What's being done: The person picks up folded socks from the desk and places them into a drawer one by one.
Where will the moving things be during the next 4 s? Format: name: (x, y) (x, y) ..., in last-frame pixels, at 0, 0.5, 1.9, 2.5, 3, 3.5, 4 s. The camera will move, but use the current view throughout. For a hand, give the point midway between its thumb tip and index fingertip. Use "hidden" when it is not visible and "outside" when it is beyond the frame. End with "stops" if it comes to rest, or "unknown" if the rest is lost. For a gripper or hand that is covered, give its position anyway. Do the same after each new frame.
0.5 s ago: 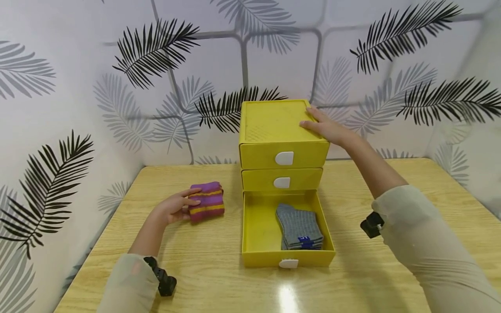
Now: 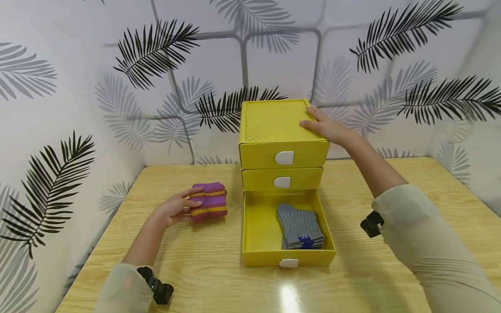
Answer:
purple striped folded socks: (208, 202) (212, 205) (272, 221) (270, 223) (264, 224) stops
left hand: (207, 192) (211, 193) (266, 211) (257, 208) (297, 261) (295, 258) (293, 245)

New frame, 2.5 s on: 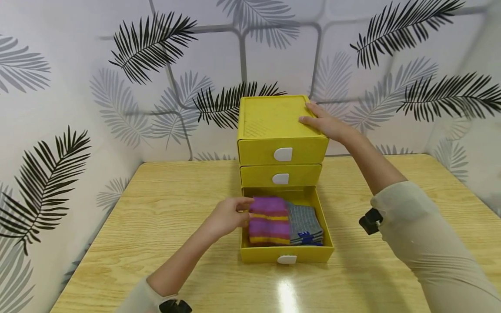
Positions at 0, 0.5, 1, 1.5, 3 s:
yellow drawer with white handle: (286, 234) (286, 234) (286, 234) (284, 227) (279, 200)
left hand: (256, 205) (295, 258) (293, 255) (291, 242) (285, 202)

